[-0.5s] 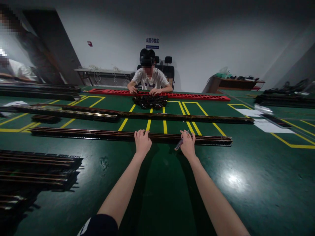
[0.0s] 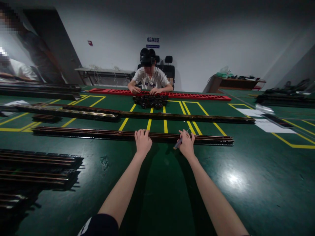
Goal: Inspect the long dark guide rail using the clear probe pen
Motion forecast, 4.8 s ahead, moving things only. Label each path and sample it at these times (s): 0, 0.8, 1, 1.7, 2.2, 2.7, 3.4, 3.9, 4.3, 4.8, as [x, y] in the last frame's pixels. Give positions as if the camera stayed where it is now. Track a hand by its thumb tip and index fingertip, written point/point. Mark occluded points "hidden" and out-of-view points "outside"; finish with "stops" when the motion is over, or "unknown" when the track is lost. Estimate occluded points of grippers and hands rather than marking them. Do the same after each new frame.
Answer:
long dark guide rail: [133, 136] [139, 136] [140, 136] [152, 138] [161, 138] [168, 139] [172, 138] [177, 138] [185, 139] [185, 139]
clear probe pen: [180, 140] [181, 142] [181, 142] [182, 142] stops
right hand: [180, 141]/[179, 138] [179, 141]/[180, 139] [178, 140]/[179, 138] [181, 141]/[181, 138] [182, 142]/[182, 137] [186, 141]/[184, 137] [187, 140]/[184, 138] [183, 141]/[182, 139] [187, 142]/[184, 139] [182, 141]/[182, 140]

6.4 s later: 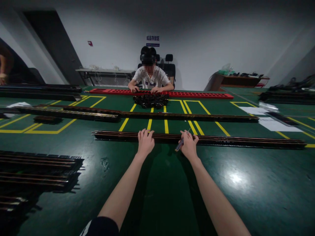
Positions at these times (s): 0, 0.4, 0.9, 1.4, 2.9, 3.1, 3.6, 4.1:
long dark guide rail: [199, 140] [206, 140] [210, 139] [211, 135] [199, 119] [201, 119] [200, 120] [198, 121]
clear probe pen: [181, 143] [184, 142] [188, 143] [193, 139] [190, 126] [189, 126] [189, 126] [184, 130]
left hand: [151, 138]/[154, 132] [150, 137]/[153, 132] [156, 137]/[154, 132] [162, 134]/[158, 129] [160, 121]/[157, 118] [160, 121]/[157, 117] [160, 121]/[157, 118] [174, 129]/[172, 126]
right hand: [182, 142]/[180, 139] [188, 141]/[186, 137] [191, 142]/[189, 137] [196, 137]/[193, 132] [189, 121]/[189, 119] [189, 122]/[189, 117] [190, 122]/[189, 117] [184, 126]/[183, 122]

